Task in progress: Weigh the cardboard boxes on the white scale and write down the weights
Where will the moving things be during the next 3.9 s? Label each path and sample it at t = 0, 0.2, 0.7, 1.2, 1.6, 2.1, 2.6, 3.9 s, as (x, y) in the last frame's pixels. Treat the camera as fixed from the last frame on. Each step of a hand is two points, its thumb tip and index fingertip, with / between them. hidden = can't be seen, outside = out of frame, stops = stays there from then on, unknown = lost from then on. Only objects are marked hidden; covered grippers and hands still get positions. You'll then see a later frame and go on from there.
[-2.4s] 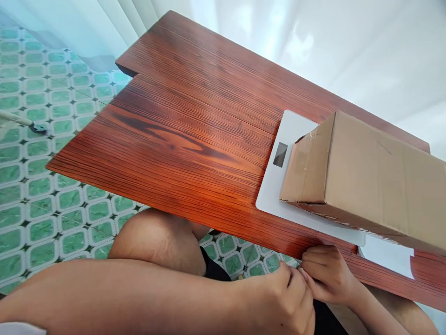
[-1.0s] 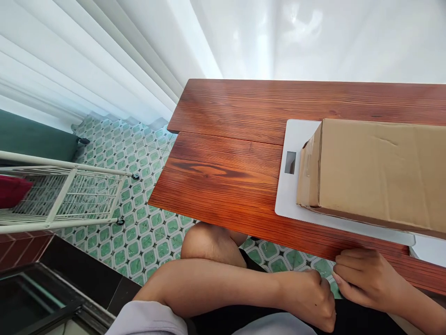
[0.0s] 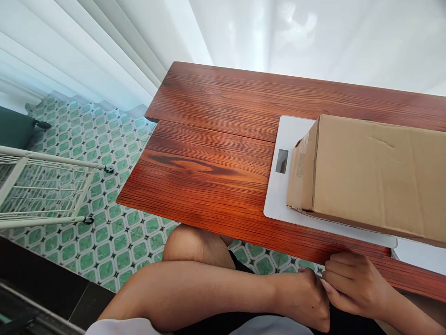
brown cardboard box: (373, 177) (373, 177) (373, 177) (373, 177) (373, 177) (373, 177) (365, 180) (386, 180)
left hand: (315, 294)/(308, 296) (317, 294)/(308, 305) (307, 285)/(301, 294) (295, 269)/(286, 265) (312, 277)/(298, 272) (387, 320)/(365, 310) (327, 186)/(329, 141) (334, 208)/(322, 159)
right hand: (324, 277)/(336, 295) (325, 277)/(336, 294) (323, 280)/(331, 287) (346, 280)/(350, 286) (407, 298)/(378, 276) outside outside outside

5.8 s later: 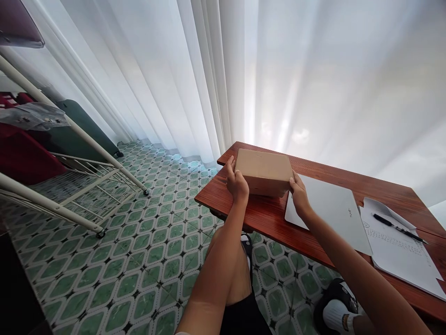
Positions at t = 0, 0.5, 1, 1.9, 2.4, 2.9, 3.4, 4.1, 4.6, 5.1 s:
left hand: (236, 172)/(233, 157) (238, 172)/(237, 157) (238, 173)/(236, 158) (236, 179)/(235, 162) (236, 180)/(241, 165) (260, 179)/(270, 175) (293, 204)/(295, 207) (314, 244)/(311, 246) (316, 242)/(311, 246) (332, 251)/(320, 252)

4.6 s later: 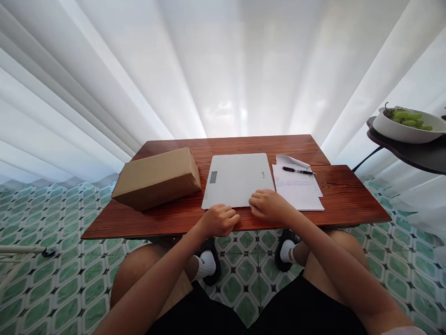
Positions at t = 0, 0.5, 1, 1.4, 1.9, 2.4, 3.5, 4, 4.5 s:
black and silver pen: (298, 170) (298, 170) (298, 170) (295, 170) (295, 171) (303, 163) (307, 181) stops
left hand: (233, 218)/(231, 223) (242, 220)/(236, 226) (292, 228)/(284, 227) (305, 235)/(296, 234) (302, 233)/(298, 233) (301, 231)/(299, 231) (303, 220)/(307, 216) stops
right hand: (252, 206)/(255, 211) (264, 192)/(267, 197) (303, 172)/(300, 170) (301, 173)/(300, 167) (298, 171)/(299, 170) (298, 166)/(300, 165) (287, 178)/(293, 186) stops

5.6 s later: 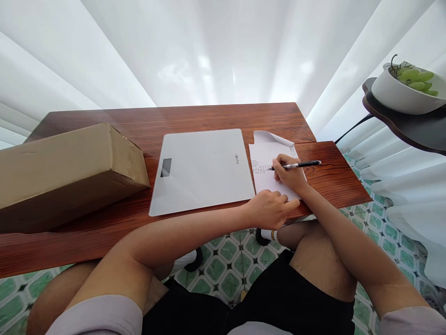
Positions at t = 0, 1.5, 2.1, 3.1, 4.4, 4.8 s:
black and silver pen: (296, 166) (264, 154) (260, 158) stops
left hand: (285, 212)/(289, 206) (284, 214)/(290, 206) (254, 207)/(254, 205) outside outside outside
right hand: (272, 159)/(277, 169) (271, 148)/(268, 149) (268, 152)/(264, 155) (263, 153)/(264, 157) unknown

